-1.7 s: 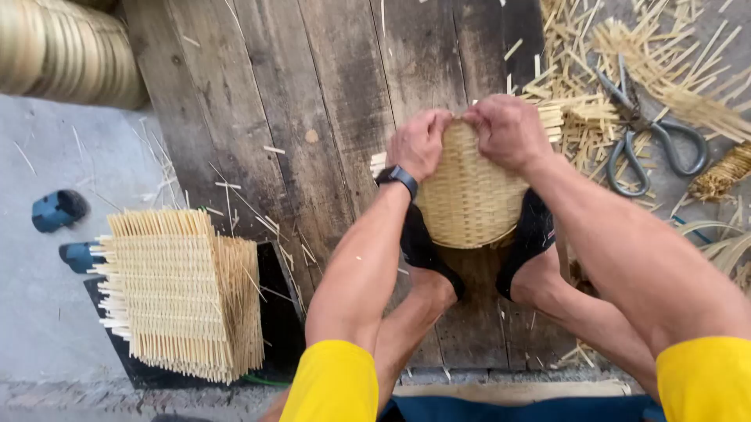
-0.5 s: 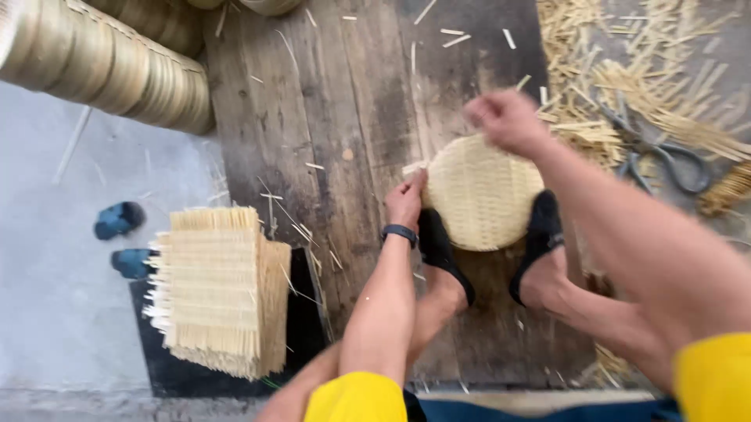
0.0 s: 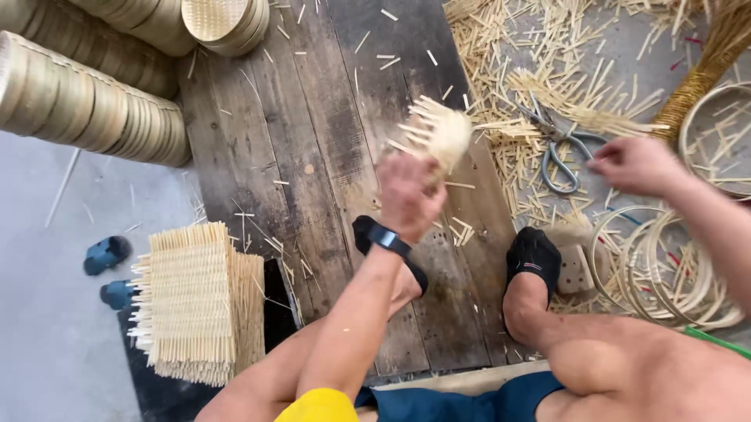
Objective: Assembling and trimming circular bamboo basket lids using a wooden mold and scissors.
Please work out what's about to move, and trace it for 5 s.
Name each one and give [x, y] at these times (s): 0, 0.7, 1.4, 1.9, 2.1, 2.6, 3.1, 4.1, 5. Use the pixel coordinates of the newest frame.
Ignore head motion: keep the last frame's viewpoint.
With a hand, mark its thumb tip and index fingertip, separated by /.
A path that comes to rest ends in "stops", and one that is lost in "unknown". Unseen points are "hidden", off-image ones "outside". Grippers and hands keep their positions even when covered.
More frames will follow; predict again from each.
round woven bamboo lid: [437, 138] [432, 173] [434, 182] [438, 184] [450, 185] stops
round wooden mold: hidden [432, 181] [435, 180] [439, 182] [450, 184] stops
large metal scissors: [556, 140] [554, 179] [549, 180] [527, 154] [504, 153] [513, 154] [522, 155] [523, 157] [532, 157]
fringed woven bamboo offcut: hidden hidden hidden hidden hidden hidden hidden [455, 152] [495, 160]
left hand: [438, 178]/[434, 164] [452, 190]/[401, 158] [455, 205]/[413, 150] [461, 199]/[436, 157] [468, 201]/[457, 166] [459, 211]/[471, 177] [464, 214]/[470, 182] [460, 211]/[434, 159] [477, 200]/[447, 166]
right hand: [591, 163]/[604, 156] [540, 200]/[557, 211] [539, 201]/[564, 189] [533, 179]/[561, 156] [518, 175]/[537, 152] [546, 163]/[555, 161] [544, 167]/[556, 167] [546, 169]/[557, 160] [545, 165]/[555, 158]

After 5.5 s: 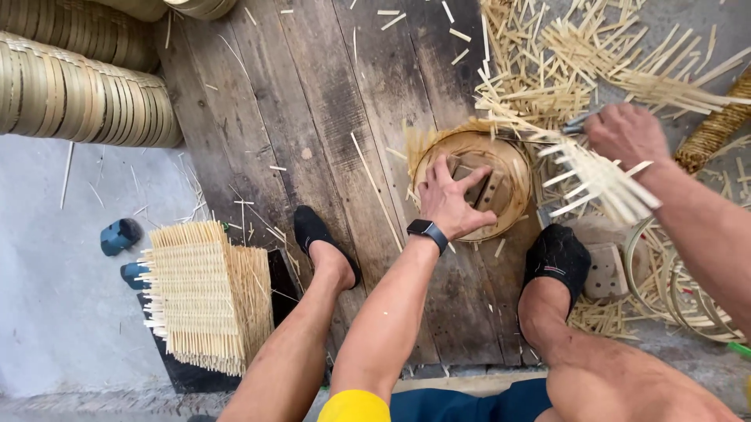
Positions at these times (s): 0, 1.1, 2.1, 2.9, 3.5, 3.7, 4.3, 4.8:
round woven bamboo lid: [473, 184] [470, 178] [469, 184] [474, 183] [475, 194] [474, 188] [487, 192] [494, 188]
large metal scissors: [577, 127] [566, 128] [554, 136] [594, 110] [696, 11] [638, 76] [629, 104] [629, 104]
fringed woven bamboo offcut: [581, 164] [550, 153] [532, 101] [585, 36] outside outside stops
left hand: [493, 219]/[490, 168] [480, 212]/[470, 146] [485, 223]/[488, 162] [492, 223]/[497, 166] [447, 165]/[440, 142] [438, 144]/[430, 134] [481, 128]/[476, 134] [441, 183]/[432, 183]
right hand: [597, 138]/[604, 129] [577, 129]/[592, 131] [589, 145]/[602, 150] [599, 144]/[632, 134] [671, 42]/[709, 60] [615, 134]/[638, 127] [533, 173]/[541, 170] [542, 188]/[543, 190]

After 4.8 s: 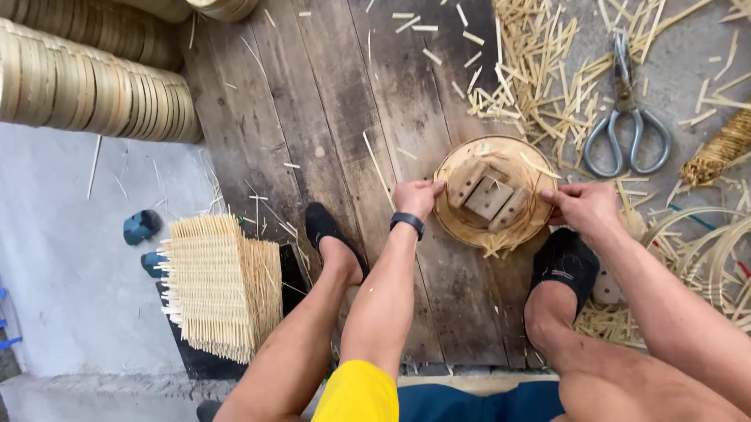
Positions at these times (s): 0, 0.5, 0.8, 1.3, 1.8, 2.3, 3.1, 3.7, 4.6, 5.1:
round woven bamboo lid: [495, 193] [493, 186] [486, 182] [501, 172] [461, 224] outside stops
round wooden mold: [490, 196] [490, 187] [489, 183] [508, 192] [559, 194] [554, 201] [490, 181] [485, 187] hidden hidden
woven bamboo mat: hidden hidden hidden hidden hidden hidden [228, 270] [186, 215] [472, 183] [473, 182]
left hand: [444, 188]/[435, 188] [466, 224]/[472, 222] [449, 224]/[443, 241] [462, 171]/[466, 161] [407, 214]/[409, 221] [431, 155]/[443, 169] [280, 259]/[228, 253] [225, 201]/[216, 182] [411, 205]/[409, 201] [468, 242]/[453, 258]
right hand: [543, 195]/[545, 197] [529, 214]/[523, 221] [530, 206]/[531, 218] [511, 195]/[534, 180] [594, 202]/[555, 184] [590, 206]/[563, 183] [518, 217]/[512, 228] [534, 207]/[528, 214] [536, 187]/[536, 170] [537, 184]/[541, 168]

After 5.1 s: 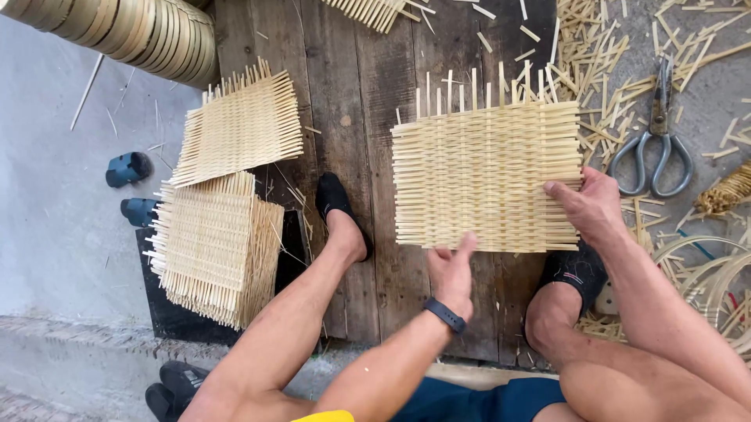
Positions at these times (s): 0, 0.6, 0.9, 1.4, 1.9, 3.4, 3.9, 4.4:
thin bamboo hoop: hidden outside outside [597, 222] [525, 170] [485, 188] stops
left hand: [470, 235]/[450, 249] [474, 240]/[475, 237] [505, 248]/[507, 256] [464, 167]/[488, 180] [405, 166]/[419, 206] [422, 179]/[418, 180] stops
right hand: [547, 188]/[552, 174] outside outside outside/[693, 145] [634, 78]/[594, 132] [550, 177]/[554, 171] [548, 168]/[556, 162] [551, 168]/[562, 161]

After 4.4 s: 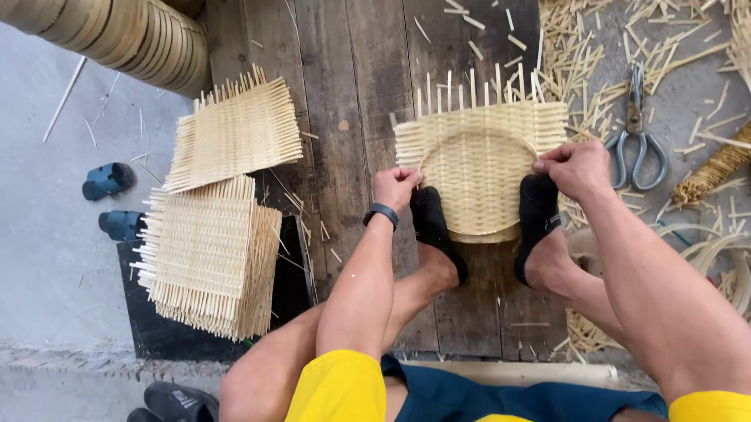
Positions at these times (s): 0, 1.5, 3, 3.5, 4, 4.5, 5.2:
woven bamboo mat: [481, 166] [478, 179] [476, 182] [487, 189] [483, 191] [485, 180] [494, 209]
thin bamboo hoop: [479, 182] [478, 182] [477, 183] [489, 190] [484, 192] [485, 181] [494, 210]
left hand: [418, 174]/[414, 176] [466, 123]/[466, 124] [469, 124]/[460, 133] [453, 124]/[434, 112] [432, 156]/[430, 166] [425, 155]/[424, 166] [443, 174]/[431, 176]
right hand: [539, 161]/[548, 154] [488, 124]/[489, 121] [489, 115]/[504, 127] [453, 125]/[456, 130] [446, 143]/[447, 145] [445, 165]/[435, 153] [458, 137]/[459, 125]

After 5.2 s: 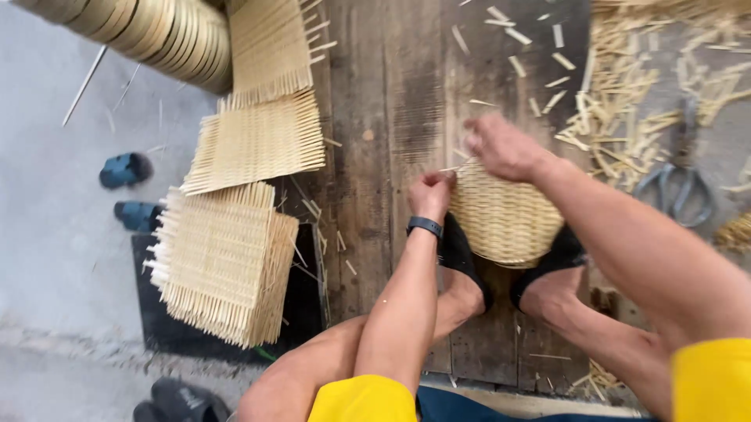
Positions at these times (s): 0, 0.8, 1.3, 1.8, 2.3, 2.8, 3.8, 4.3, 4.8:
round wooden mold: hidden [479, 172] [495, 160] [519, 180] [529, 183] [522, 185] [538, 186] [542, 192] [545, 184]
large metal scissors: [681, 164] [654, 125] [646, 169] [601, 173] [589, 152] [602, 157] [611, 161] [613, 167] [635, 156]
woven bamboo mat: [507, 213] [485, 170] [500, 157] [522, 177] [529, 183] [519, 190] [536, 185] [539, 191] [543, 181]
thin bamboo hoop: [507, 213] [480, 174] [496, 161] [520, 181] [530, 184] [522, 186] [538, 187] [541, 193] [545, 183]
left hand: [453, 172]/[440, 173] [460, 223]/[461, 216] [514, 187]/[496, 134] [540, 204]/[529, 160] [539, 213]/[545, 165] [516, 217]/[546, 187] [539, 208]/[518, 146] [527, 216]/[550, 148] [552, 212]/[517, 143]
right hand: [470, 140]/[472, 124] [620, 180]/[664, 153] [635, 202]/[643, 189] [596, 204]/[635, 181] [603, 165]/[640, 158] [635, 164]/[650, 168] [612, 170]/[652, 155] [624, 172]/[642, 154] [695, 148]/[692, 163]

